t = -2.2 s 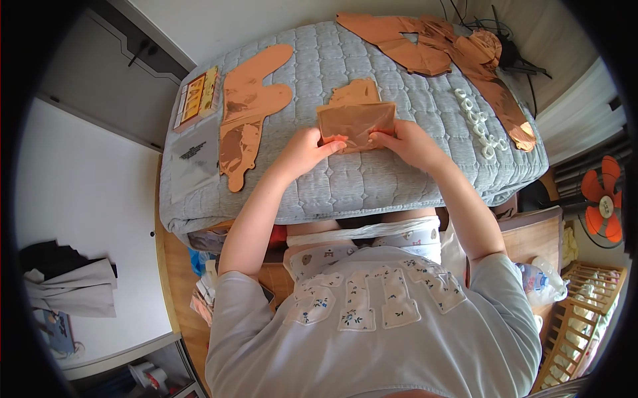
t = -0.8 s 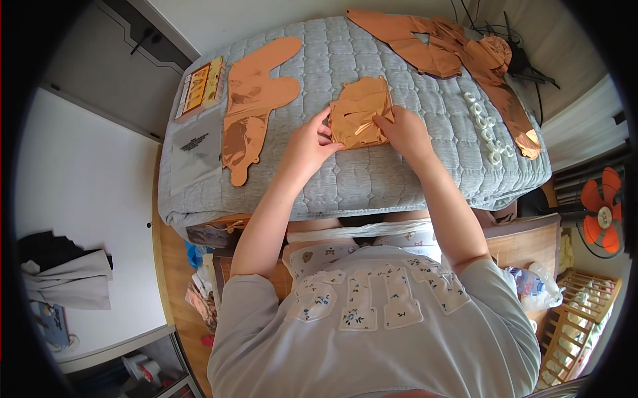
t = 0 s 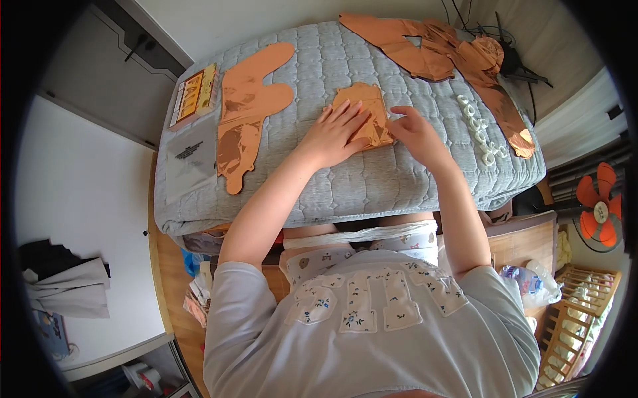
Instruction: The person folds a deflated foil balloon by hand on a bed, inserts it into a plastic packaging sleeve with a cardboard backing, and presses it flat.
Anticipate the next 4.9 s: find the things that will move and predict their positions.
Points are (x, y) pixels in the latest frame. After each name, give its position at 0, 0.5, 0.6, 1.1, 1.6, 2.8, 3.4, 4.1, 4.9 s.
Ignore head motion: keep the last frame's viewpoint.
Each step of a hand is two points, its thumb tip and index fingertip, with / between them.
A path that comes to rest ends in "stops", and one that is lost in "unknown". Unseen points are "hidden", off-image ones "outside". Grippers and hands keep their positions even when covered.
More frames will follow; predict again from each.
folded copper foil balloon: (363, 115) (364, 117) (364, 117) (366, 117) (366, 117) (366, 117) (360, 110) (349, 118) (350, 117)
right hand: (386, 124)/(388, 118) (390, 142)/(393, 123) (390, 140)/(394, 121) (392, 142)/(393, 123) (400, 140)/(399, 125) (401, 146)/(392, 132) (346, 130)/(350, 99) (346, 134)/(345, 106) (346, 134)/(345, 106)

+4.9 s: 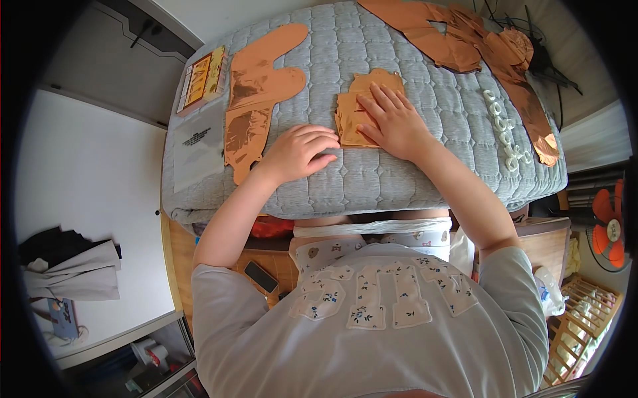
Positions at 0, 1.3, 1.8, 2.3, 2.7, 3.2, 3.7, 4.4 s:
folded copper foil balloon: (367, 107) (367, 108) (367, 110) (375, 111) (375, 111) (385, 111) (382, 128) (394, 164)
left hand: (332, 158)/(334, 147) (332, 163)/(343, 152) (354, 145)/(356, 93) unknown
right hand: (362, 125)/(362, 95) (361, 126)/(363, 94) (361, 126)/(365, 94) (403, 144)/(390, 87) (410, 148)/(390, 87) (411, 149)/(393, 85) (408, 150)/(393, 104) (420, 156)/(401, 131)

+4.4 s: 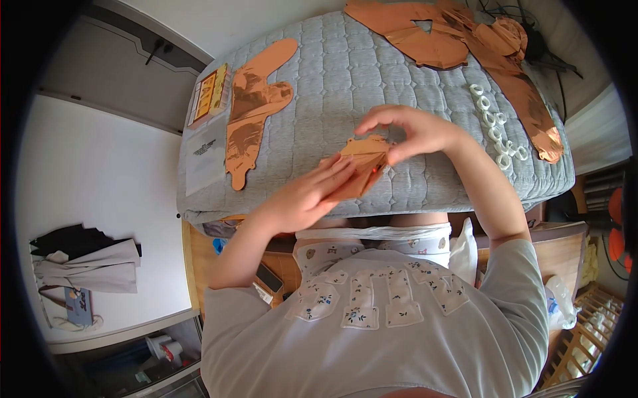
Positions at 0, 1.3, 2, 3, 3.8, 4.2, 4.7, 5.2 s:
folded copper foil balloon: (359, 167) (360, 148) (358, 145) (361, 145) (359, 147) (355, 142) (360, 151) (357, 151)
left hand: (335, 201)/(351, 164) (357, 128)/(368, 101) (355, 123)/(363, 97) (356, 124)/(363, 98) unknown
right hand: (380, 158)/(363, 135) (386, 113)/(380, 96) (373, 114)/(365, 106) (376, 115)/(364, 107) (381, 121)/(372, 115) (383, 123)/(373, 116) (381, 124)/(371, 117) (382, 139)/(371, 128)

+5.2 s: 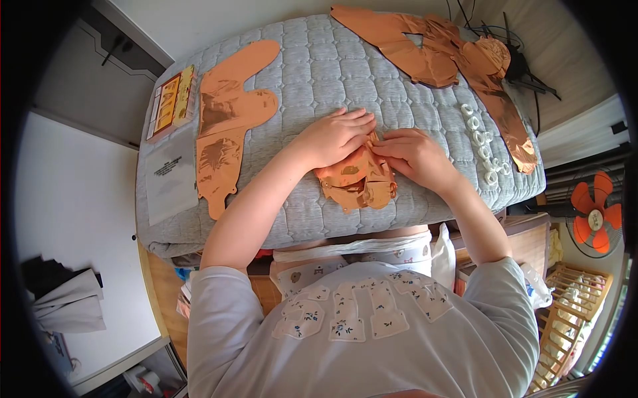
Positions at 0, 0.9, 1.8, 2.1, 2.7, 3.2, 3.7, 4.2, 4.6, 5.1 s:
folded copper foil balloon: (358, 172) (358, 172) (355, 163) (349, 159) (351, 166) (351, 169) (370, 169) stops
left hand: (363, 138)/(374, 124) (359, 181)/(376, 121) (359, 155)/(376, 119) (354, 129)/(367, 111) (358, 151)/(373, 123) (356, 145)/(380, 128) (357, 149)/(351, 123) (353, 144)/(354, 117) (368, 166)/(381, 139) (365, 164)/(377, 136)
right hand: (386, 161)/(376, 149) (392, 182)/(381, 170) (372, 154)/(372, 146) (369, 149)/(370, 139) (378, 158)/(379, 139) (368, 189)/(362, 164) (377, 167)/(374, 159) (382, 193)/(376, 165) (385, 190)/(378, 164) (383, 200)/(378, 191)

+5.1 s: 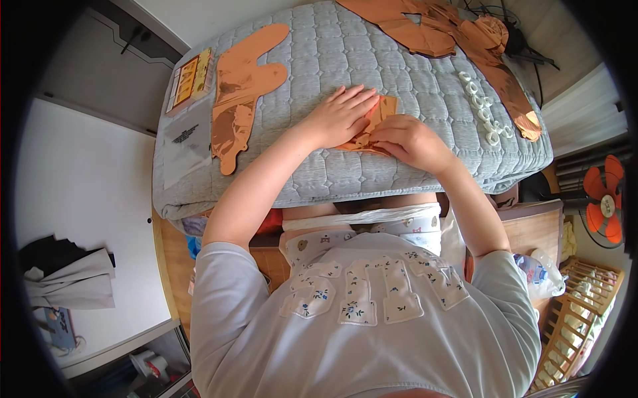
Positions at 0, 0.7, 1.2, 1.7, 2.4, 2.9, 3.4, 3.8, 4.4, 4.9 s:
folded copper foil balloon: (370, 126) (361, 126) (355, 125) (356, 125) (354, 122) (358, 135) (349, 162) (360, 67) (370, 61) (380, 56)
cardboard backing card: (189, 80) (189, 80) (189, 80) (189, 80) (189, 80) (189, 80) (189, 80) (189, 80) (191, 76) (180, 64)
left hand: (366, 122)/(377, 96) (349, 123)/(350, 90) (334, 160)/(339, 104) (336, 159)/(340, 101) (357, 182)/(358, 133) (350, 182)/(358, 147) (329, 192)/(339, 165) (214, 61)/(207, 56) (208, 76)/(201, 83) (170, 70)/(167, 70)
right hand: (382, 149)/(376, 140) (368, 122)/(363, 117) (368, 123)/(362, 117) (367, 124)/(361, 117) (369, 123)/(364, 112) (384, 174)/(372, 141) (371, 177)/(364, 162) (377, 64)/(387, 43) (384, 58)/(398, 43) (397, 55)/(408, 45)

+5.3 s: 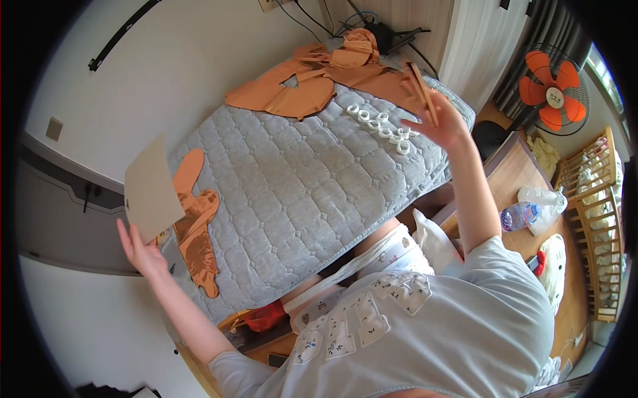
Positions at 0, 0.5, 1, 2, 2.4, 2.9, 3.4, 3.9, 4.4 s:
folded copper foil balloon: (422, 95) (416, 95) (400, 87) (350, 116) (295, 176) (299, 189) (303, 189) (307, 188) (310, 187)
cardboard backing card: (153, 189) (288, 182) (299, 186) (305, 188) (310, 192) stops
left hand: (128, 227)/(121, 219) (269, 218)/(261, 199) (285, 230)/(274, 204) (290, 236)/(271, 204) (291, 240)/(264, 202) (286, 202)/(273, 174) (307, 194)/(294, 168) (315, 200)/(295, 166) (320, 207)/(311, 171)
right hand: (428, 91)/(417, 88) (429, 96)/(427, 93) (414, 83)/(406, 81) (356, 111)/(339, 114) (299, 161)/(294, 149) (304, 177)/(303, 147) (306, 179)/(293, 148) (320, 201)/(299, 167) (337, 206)/(304, 162)

